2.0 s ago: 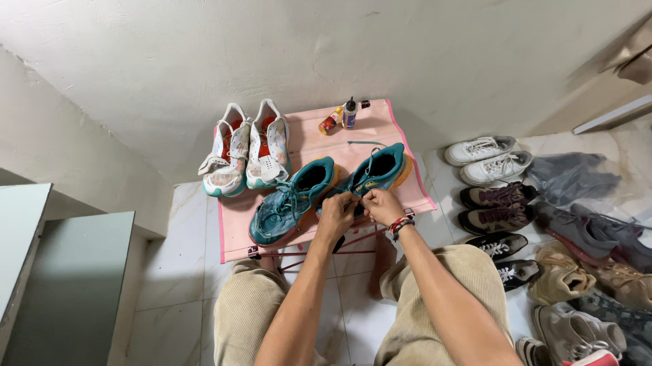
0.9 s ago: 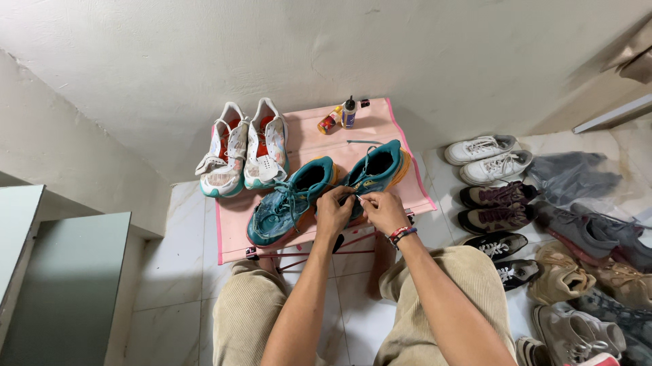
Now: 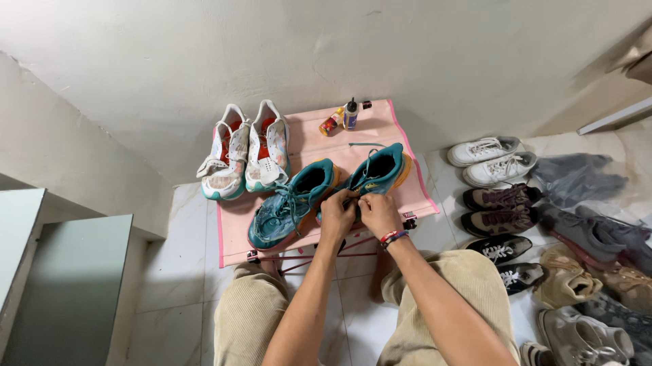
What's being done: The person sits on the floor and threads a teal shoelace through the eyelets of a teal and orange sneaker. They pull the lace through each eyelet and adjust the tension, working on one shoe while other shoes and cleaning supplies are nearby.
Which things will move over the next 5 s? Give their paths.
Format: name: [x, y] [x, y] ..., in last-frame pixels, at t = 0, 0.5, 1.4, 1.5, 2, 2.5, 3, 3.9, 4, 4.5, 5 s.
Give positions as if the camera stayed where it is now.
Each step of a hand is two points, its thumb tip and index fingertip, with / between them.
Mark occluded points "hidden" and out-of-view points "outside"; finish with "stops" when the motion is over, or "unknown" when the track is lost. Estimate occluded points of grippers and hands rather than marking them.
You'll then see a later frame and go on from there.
teal and orange sneaker: [372, 178] [371, 177] [370, 178] [371, 178] [371, 178] [370, 181] [370, 182] [375, 181] [375, 180] [369, 189] [364, 190]
teal shoelace: [358, 195] [360, 197] [359, 197] [360, 197] [360, 196] [365, 203] [365, 193] [365, 203] [367, 202] [346, 179] [282, 189]
left hand: [354, 202]/[360, 195] [355, 200]/[357, 193] [354, 199]/[357, 195] [354, 199]/[357, 194] [357, 203]/[360, 198] [364, 205]/[362, 197] [354, 199]/[360, 196] [357, 197]/[361, 196] [358, 194]/[359, 194] [327, 162]/[330, 162] [150, 168]/[151, 164]
right hand: [361, 202]/[359, 200] [362, 207]/[358, 206] [363, 208]/[358, 205] [363, 208]/[358, 205] [363, 204]/[360, 200] [371, 219]/[371, 223] [380, 193]/[374, 194] [378, 197]/[372, 189] [376, 201]/[372, 190] [377, 201]/[374, 199] [376, 203]/[374, 199]

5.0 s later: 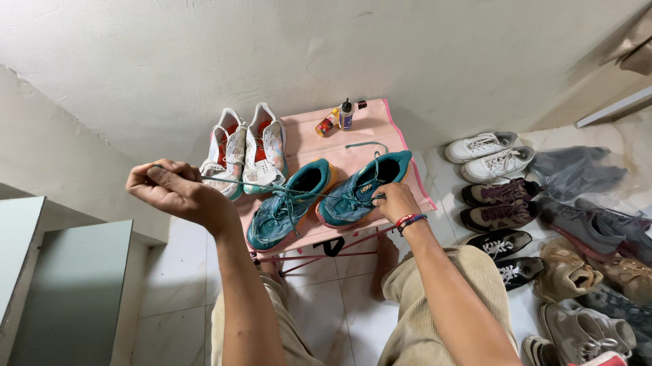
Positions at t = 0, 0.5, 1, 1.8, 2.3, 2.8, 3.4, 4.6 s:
teal shoelace: [280, 189] [347, 192] [345, 190] [337, 184] [358, 181] [357, 180] [352, 185] [353, 188]
left hand: [150, 171]/[151, 166] [339, 202]/[340, 186] [331, 176]/[329, 180] [327, 170]/[330, 172] [354, 180]/[356, 179] [350, 175]/[353, 174] [353, 188]/[354, 185] [348, 190]/[349, 190]
right hand: [375, 202]/[373, 198] [374, 200]/[372, 195] [373, 203]/[372, 197] [362, 178]/[367, 179] [366, 180]/[370, 188] [368, 179]/[372, 184] [363, 176]/[374, 183] [355, 181]/[359, 180]

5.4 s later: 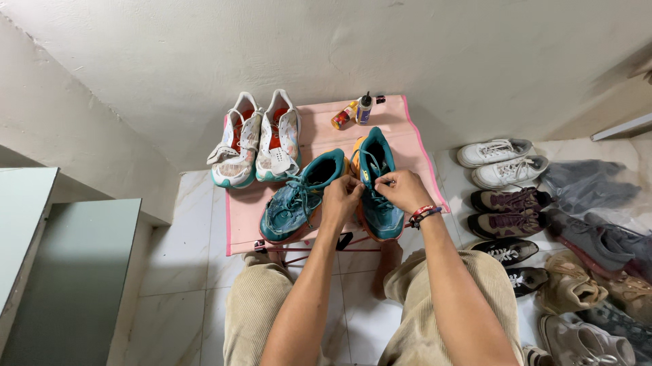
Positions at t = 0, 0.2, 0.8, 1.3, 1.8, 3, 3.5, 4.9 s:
left hand: [362, 185]/[362, 186] [364, 186]/[364, 187] [366, 186]/[366, 186] [367, 187]/[373, 171] [370, 186]/[366, 179] [368, 188]/[369, 186] stops
right hand: [377, 187]/[376, 184] [374, 188]/[373, 184] [369, 188]/[373, 188] [374, 188]/[378, 190] [397, 186]/[386, 180] [375, 202]/[376, 202] [378, 199]/[379, 198] [377, 187]/[375, 183]

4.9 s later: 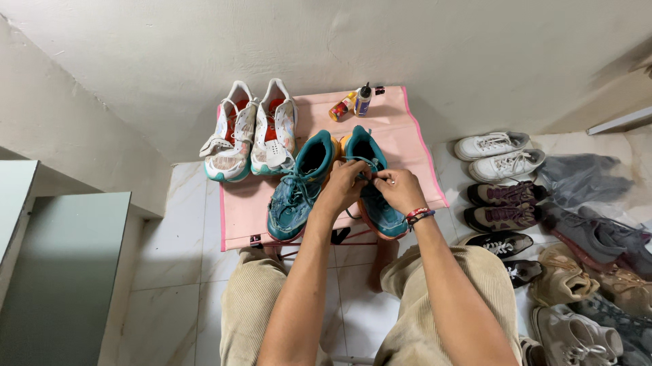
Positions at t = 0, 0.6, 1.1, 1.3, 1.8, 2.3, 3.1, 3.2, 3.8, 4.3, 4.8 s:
teal shoelace: [375, 177] [372, 177] [374, 177] [395, 164] [447, 171] [377, 180] [380, 173] [380, 173] [377, 163] [411, 161] [421, 181]
right hand: [376, 181]/[373, 177] [368, 181]/[368, 181] [384, 169]/[382, 171] [434, 146]/[430, 144] [567, 144]/[574, 141] [376, 183]/[373, 179] [385, 164]/[386, 166] [386, 165]/[385, 163] [382, 153]/[385, 162] [459, 119]/[446, 130] [457, 131]/[440, 139]

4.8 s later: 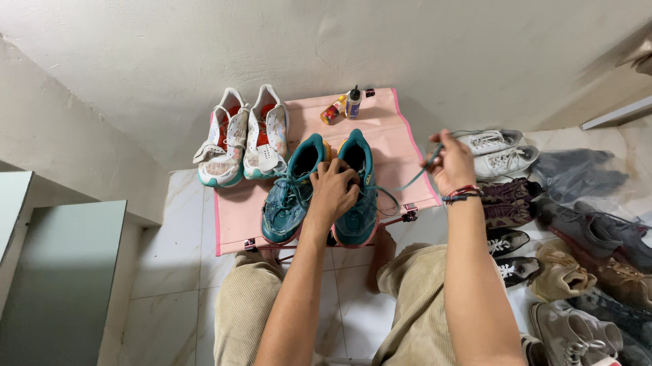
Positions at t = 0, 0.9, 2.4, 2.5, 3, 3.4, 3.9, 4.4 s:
teal shoelace: [412, 181] [378, 203] [373, 204] [372, 204] [375, 207] [372, 205] stops
right hand: [445, 131]/[429, 139] [369, 204]/[386, 214] [365, 198]/[364, 200] [364, 198]/[364, 201] [383, 199]/[373, 202] [370, 202]/[368, 202] stops

